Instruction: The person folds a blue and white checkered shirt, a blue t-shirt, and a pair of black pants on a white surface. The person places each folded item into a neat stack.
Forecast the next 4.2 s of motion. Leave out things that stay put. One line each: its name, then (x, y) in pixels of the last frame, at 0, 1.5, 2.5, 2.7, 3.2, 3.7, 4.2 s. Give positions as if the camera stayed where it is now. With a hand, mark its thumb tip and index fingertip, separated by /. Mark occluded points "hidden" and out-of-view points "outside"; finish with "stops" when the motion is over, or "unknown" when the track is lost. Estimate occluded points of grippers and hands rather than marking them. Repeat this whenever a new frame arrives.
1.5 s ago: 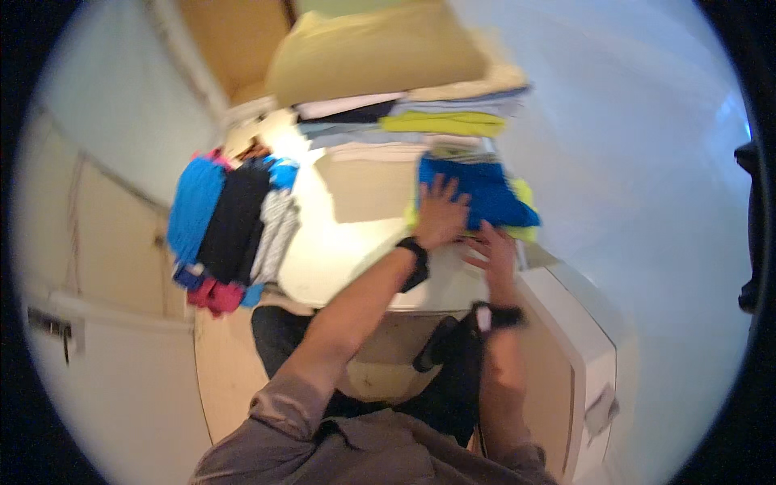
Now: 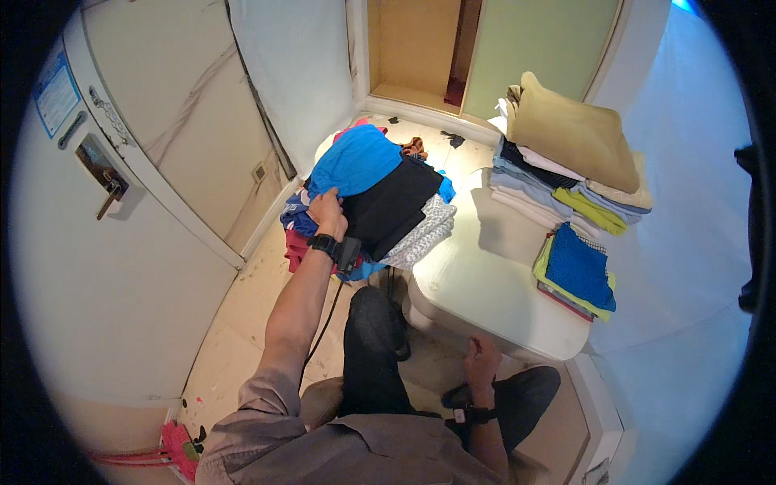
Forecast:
blue pants with yellow trim: (355, 161) (588, 404) (510, 388) (513, 382) (482, 329) (476, 315) (482, 327)
left hand: (337, 188)/(335, 191) (470, 360)/(471, 357) (499, 415)/(496, 368) (490, 402)/(491, 369) (493, 288)/(496, 269) (478, 291)/(479, 274) (484, 294)/(484, 278)
right hand: (471, 343)/(473, 337) (594, 432)/(604, 415) (514, 375)/(517, 372) (509, 373)/(519, 366) (521, 310)/(525, 305) (490, 299)/(498, 295) (500, 295)/(503, 298)

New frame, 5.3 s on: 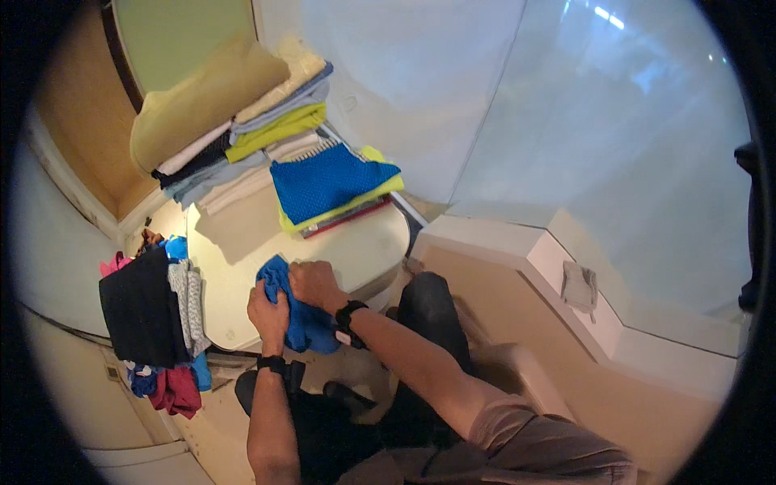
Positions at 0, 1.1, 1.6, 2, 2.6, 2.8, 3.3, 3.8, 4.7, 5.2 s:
blue pants with yellow trim: (299, 318) (297, 335) (319, 330) (291, 318) (272, 329) (289, 344) (292, 354) (299, 359) (302, 331) (431, 212)
left hand: (278, 291)/(264, 280) (315, 348)/(301, 335) (251, 345)/(233, 331) (275, 333)/(287, 345) (301, 350)/(271, 325) (287, 354)/(269, 330) (275, 352)/(246, 314) (260, 351)/(260, 337) (264, 338)/(251, 317) (437, 169)/(404, 142)
right hand: (291, 276)/(298, 275) (315, 339)/(311, 323) (348, 287)/(353, 274) (311, 315)/(333, 310) (294, 374)/(279, 347) (311, 341)/(299, 303) (277, 346)/(275, 312) (348, 332)/(338, 294) (358, 286)/(356, 279) (452, 185)/(456, 183)

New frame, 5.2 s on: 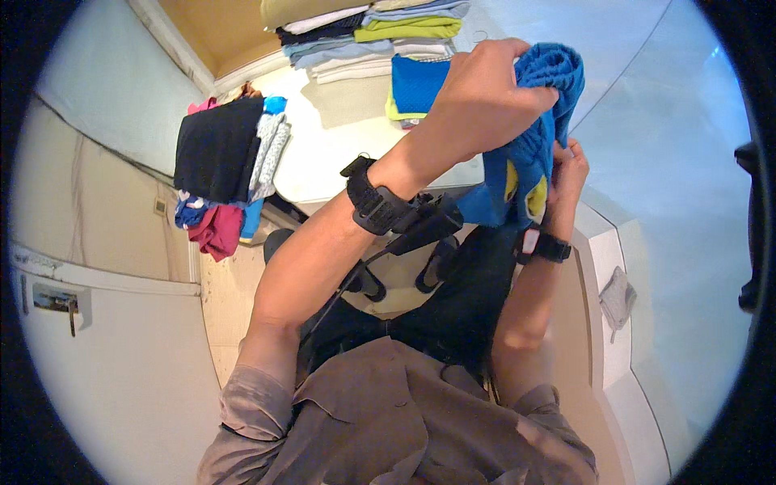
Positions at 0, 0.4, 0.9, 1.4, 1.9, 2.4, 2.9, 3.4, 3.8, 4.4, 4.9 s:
blue pants with yellow trim: (527, 145) (446, 101) (367, 157) (363, 176) (362, 167) (381, 166) (380, 168) (378, 168) (378, 167) (380, 165) (366, 164)
left hand: (548, 96)/(526, 68) (421, 55)/(413, 47) (276, 147)/(281, 146) (259, 166)/(249, 164) (333, 160)/(326, 145) unknown
right hand: (553, 138)/(557, 138) (500, 85)/(504, 82) (362, 119)/(367, 115) (372, 152)/(374, 132) (477, 189)/(472, 165) (498, 147)/(503, 151) (500, 150)/(505, 151) (456, 146)/(467, 128) (401, 165)/(412, 144) (453, 158)/(469, 139) (439, 157)/(454, 136)

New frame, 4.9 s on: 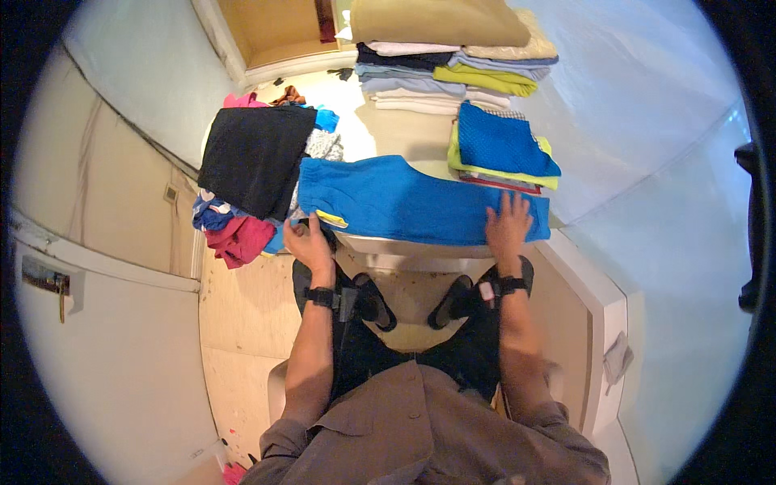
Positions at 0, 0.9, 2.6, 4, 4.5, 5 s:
blue pants with yellow trim: (418, 206) (423, 196) (457, 210) (441, 209) (414, 204) (417, 204)
left hand: (313, 214)/(294, 215) (313, 200)/(308, 205) (423, 216)/(416, 193) (333, 196)/(339, 196) (359, 211)/(361, 208) (347, 208)/(359, 203)
right hand: (485, 210)/(502, 192) (392, 225)/(399, 204) (480, 235)/(484, 227) (573, 215)/(566, 215) (478, 155)/(489, 154) (357, 222)/(361, 201)

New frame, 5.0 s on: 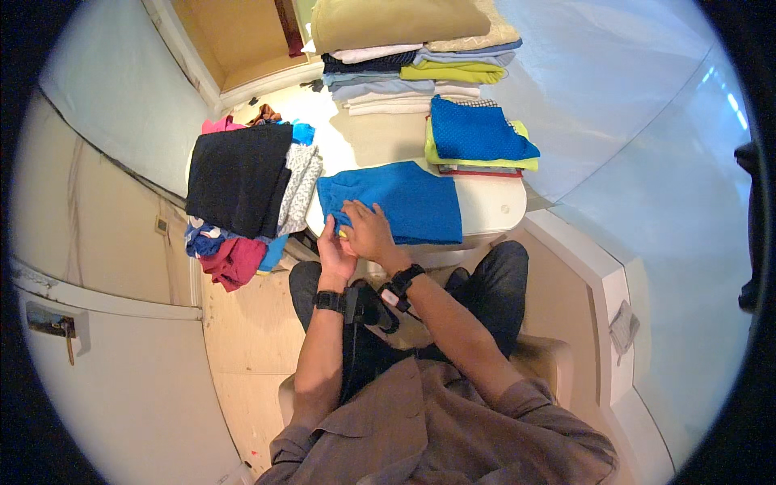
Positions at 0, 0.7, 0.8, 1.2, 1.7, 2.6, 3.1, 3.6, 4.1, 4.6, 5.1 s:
blue pants with yellow trim: (400, 202) (386, 204) (383, 203) (381, 208) (444, 172) (470, 131) (480, 132) (475, 127) stops
black pants: (239, 179) (239, 179) (239, 179) (239, 179) (239, 179) (239, 179) (239, 179) (235, 173) (206, 174) (449, 285) (424, 297)
left hand: (333, 216)/(343, 210) (336, 209)/(337, 208) (329, 207)/(330, 206) (324, 209)/(326, 205) (369, 173)/(359, 154) (433, 130)/(421, 138) (417, 193)/(399, 183) (261, 216)/(242, 199) (168, 167)/(158, 147) (488, 291)/(486, 265) (366, 288)/(383, 277)
right hand: (344, 229)/(345, 208) (436, 222)/(452, 209) (443, 221)/(462, 211) (440, 214)/(448, 217) (514, 163)/(524, 168) (531, 150)/(534, 149) (451, 134)/(464, 122) (469, 156)/(481, 142) (416, 245)/(416, 237) (453, 283)/(440, 279) (488, 297)/(480, 291)

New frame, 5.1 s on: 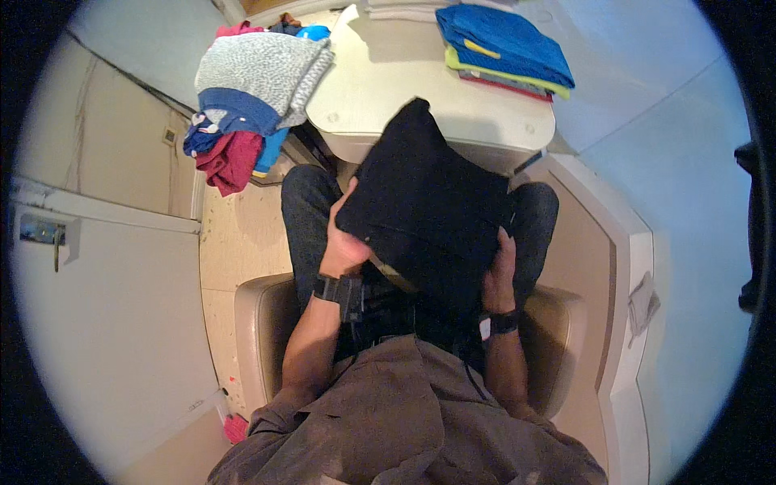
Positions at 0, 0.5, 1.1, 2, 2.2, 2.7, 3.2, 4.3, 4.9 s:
black pants: (424, 206) (433, 215) (425, 193) (376, 92) (400, 102) (478, 119) (436, 183) (333, 135) (443, 144)
left hand: (357, 182)/(380, 174) (358, 213)/(346, 191) (355, 225)/(341, 195) (256, 88)/(281, 71) (274, 15)/(288, 10) outside (446, 131)/(426, 66) (223, 12)/outside (143, 51)/outside
right hand: (501, 228)/(493, 222) (492, 221)/(483, 215) (471, 184)/(461, 176) (477, 86)/(480, 64) (541, 39)/(526, 25) (591, 20)/outside (470, 115)/(497, 62) (484, 132)/(478, 122) (686, 116)/(684, 107)

